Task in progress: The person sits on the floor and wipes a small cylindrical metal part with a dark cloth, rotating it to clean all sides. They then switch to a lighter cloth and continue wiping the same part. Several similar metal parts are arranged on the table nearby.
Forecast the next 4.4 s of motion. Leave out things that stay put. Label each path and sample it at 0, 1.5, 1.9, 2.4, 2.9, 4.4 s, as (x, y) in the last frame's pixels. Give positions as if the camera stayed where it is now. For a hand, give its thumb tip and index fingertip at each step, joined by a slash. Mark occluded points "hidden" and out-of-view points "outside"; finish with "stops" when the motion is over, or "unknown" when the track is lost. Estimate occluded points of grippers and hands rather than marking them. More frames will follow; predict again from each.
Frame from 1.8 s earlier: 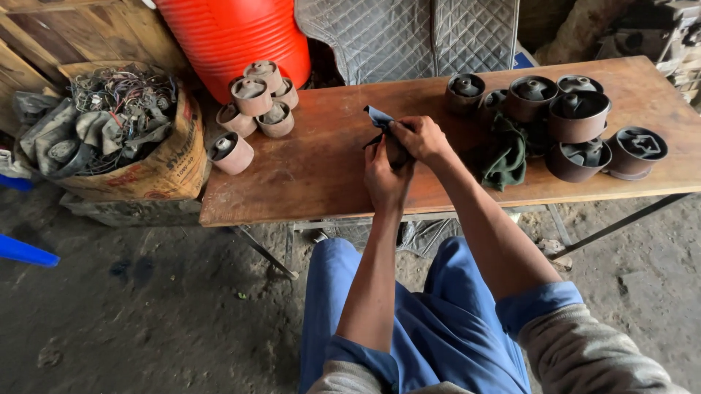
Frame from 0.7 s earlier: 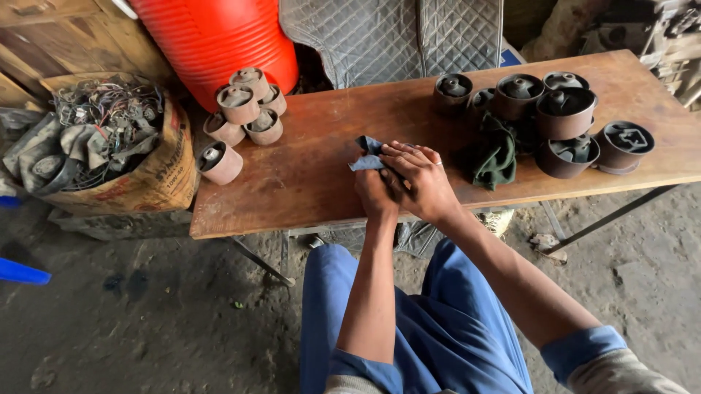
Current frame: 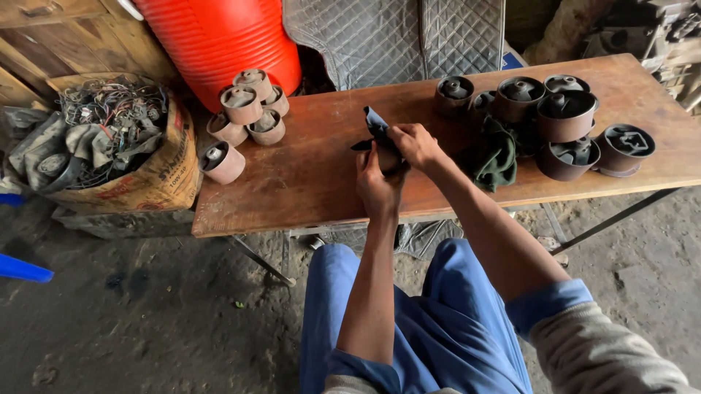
small cylindrical metal bushing: (387, 158) (390, 184) (386, 166) (389, 158) (386, 164) (391, 184)
dark blue-gray cloth: (377, 129) (377, 160) (451, 148) (420, 124) (379, 141) (373, 165)
left hand: (409, 164)/(376, 140) (391, 164)/(377, 148) (405, 159)/(377, 160) (407, 155)/(382, 150) (398, 164)/(383, 149) (378, 148)/(384, 150)
right hand: (389, 130)/(389, 146) (392, 177)/(386, 163) (454, 161)/(452, 152) (420, 137)/(424, 115) (391, 149)/(391, 148) (389, 174)/(381, 156)

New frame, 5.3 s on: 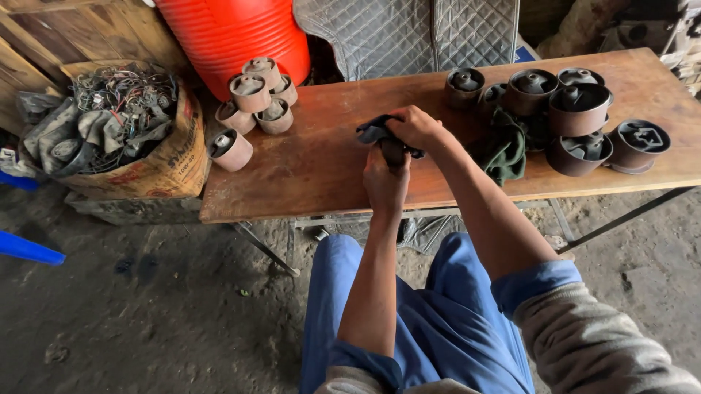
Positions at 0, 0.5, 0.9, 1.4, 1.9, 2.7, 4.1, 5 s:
small cylindrical metal bushing: (392, 151) (392, 148) (393, 156) (393, 175) (390, 163) (395, 166) (395, 166) (397, 158)
dark blue-gray cloth: (381, 130) (383, 130) (384, 132) (383, 154) (470, 151) (384, 147) (390, 151) (401, 139)
left hand: (405, 153)/(386, 142) (409, 151)/(386, 141) (410, 160)/(390, 145) (394, 158)/(394, 147) (407, 172)/(385, 159) (406, 159)/(403, 150) (388, 149)/(400, 148) (413, 163)/(396, 145)
right hand: (387, 122)/(384, 128) (386, 125)/(386, 124) (386, 130)/(388, 126) (392, 167)/(389, 156) (487, 145)/(485, 137) (390, 143)/(389, 133) (399, 155)/(393, 147) (407, 137)/(400, 135)

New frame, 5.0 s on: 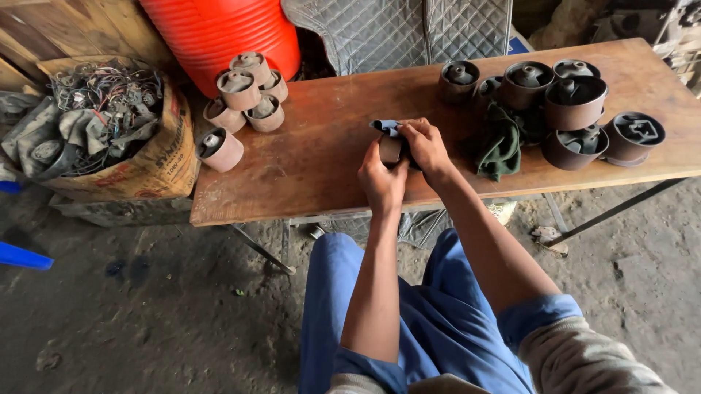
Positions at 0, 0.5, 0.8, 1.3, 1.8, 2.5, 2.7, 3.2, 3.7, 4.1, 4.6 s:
dark blue-gray cloth: (393, 130) (392, 145) (396, 153) (429, 144) (450, 144) (406, 153) (411, 152) (403, 169) (403, 155) (411, 160) (400, 172)
left hand: (406, 154)/(388, 137) (401, 148)/(389, 140) (397, 149)/(391, 137) (410, 162)/(380, 140) (392, 138)/(376, 138) (393, 184)/(380, 138) stops
right hand: (400, 129)/(393, 126) (400, 144)/(397, 139) (398, 162)/(392, 152) (442, 142)/(435, 134) (475, 139)/(468, 137) (400, 162)/(397, 134) (413, 152)/(409, 138) (395, 164)/(383, 158) (399, 149)/(391, 147) (407, 150)/(401, 145) (386, 169)/(381, 169)

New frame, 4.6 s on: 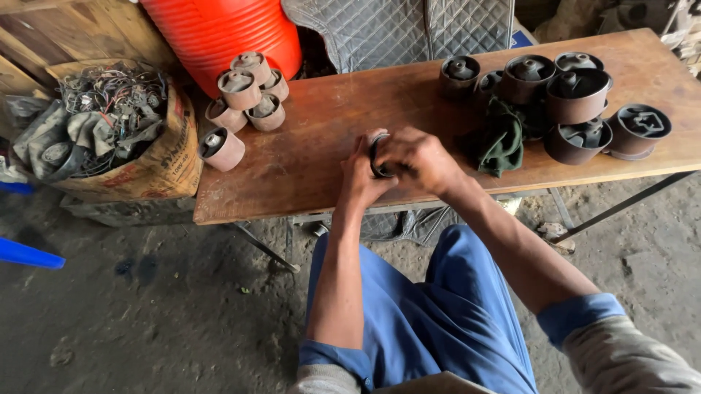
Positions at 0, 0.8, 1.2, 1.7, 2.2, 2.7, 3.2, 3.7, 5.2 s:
dark blue-gray cloth: (398, 166) (410, 160) (398, 168) (404, 153) (392, 170) (398, 153) (410, 164) (380, 148) (388, 139)
left hand: (394, 179)/(385, 133) (393, 179)/(384, 132) (397, 179)/(385, 132) (394, 180)/(385, 133) (392, 173)/(384, 132) (395, 177)/(383, 132) (394, 178)/(383, 132) (386, 165)/(377, 140) (391, 172)/(377, 133)
right hand: (383, 163)/(378, 163) (400, 157)/(398, 145) (378, 162)/(380, 156) (389, 147)/(389, 144) (378, 169)/(376, 165) (387, 146)/(386, 143) (411, 141)/(414, 139) (371, 152)/(371, 147) (380, 149)/(387, 132)

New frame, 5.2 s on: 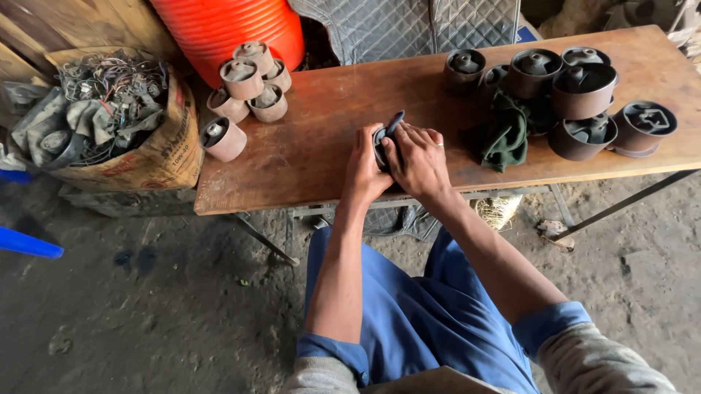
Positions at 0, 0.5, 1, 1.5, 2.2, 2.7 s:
dark blue-gray cloth: (393, 131) (379, 147) (422, 159) (412, 154) stops
right hand: (385, 141)/(392, 124) (384, 156)/(370, 142) (435, 162)/(421, 147) (408, 168)/(402, 155) (405, 180)/(394, 163) (413, 164)/(405, 153)

